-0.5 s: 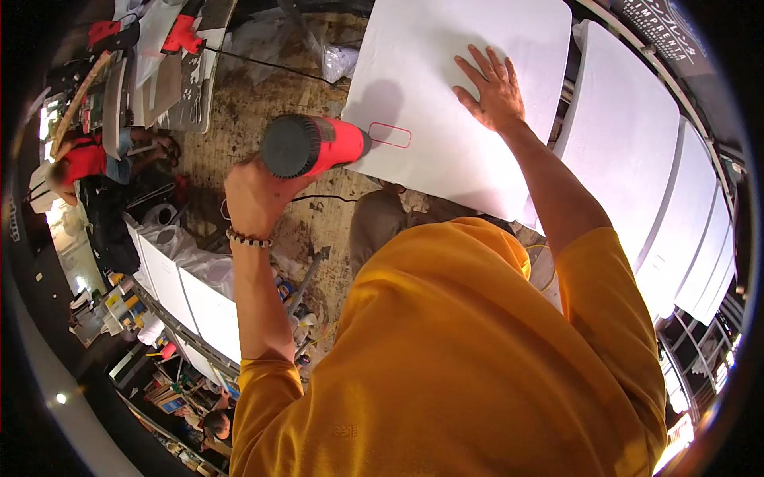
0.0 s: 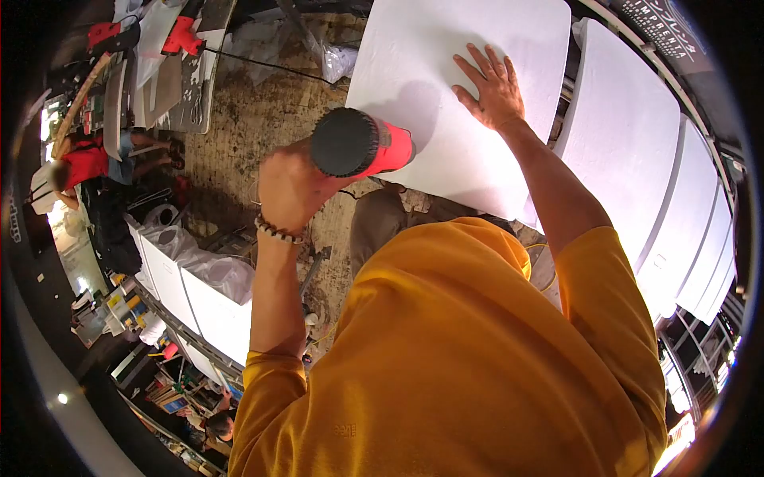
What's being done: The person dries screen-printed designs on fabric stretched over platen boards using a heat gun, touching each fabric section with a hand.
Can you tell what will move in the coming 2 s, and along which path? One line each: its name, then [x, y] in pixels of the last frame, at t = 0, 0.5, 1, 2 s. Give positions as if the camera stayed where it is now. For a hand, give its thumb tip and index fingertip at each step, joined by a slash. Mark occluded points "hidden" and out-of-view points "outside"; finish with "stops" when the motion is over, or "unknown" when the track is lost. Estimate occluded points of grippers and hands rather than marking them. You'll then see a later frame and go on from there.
red and black heat gun: [362, 143] [371, 134] [342, 144] [299, 135]
left hand: [359, 171]/[331, 149] [362, 163]/[334, 141] [342, 171]/[311, 152] [302, 164]/[270, 155]

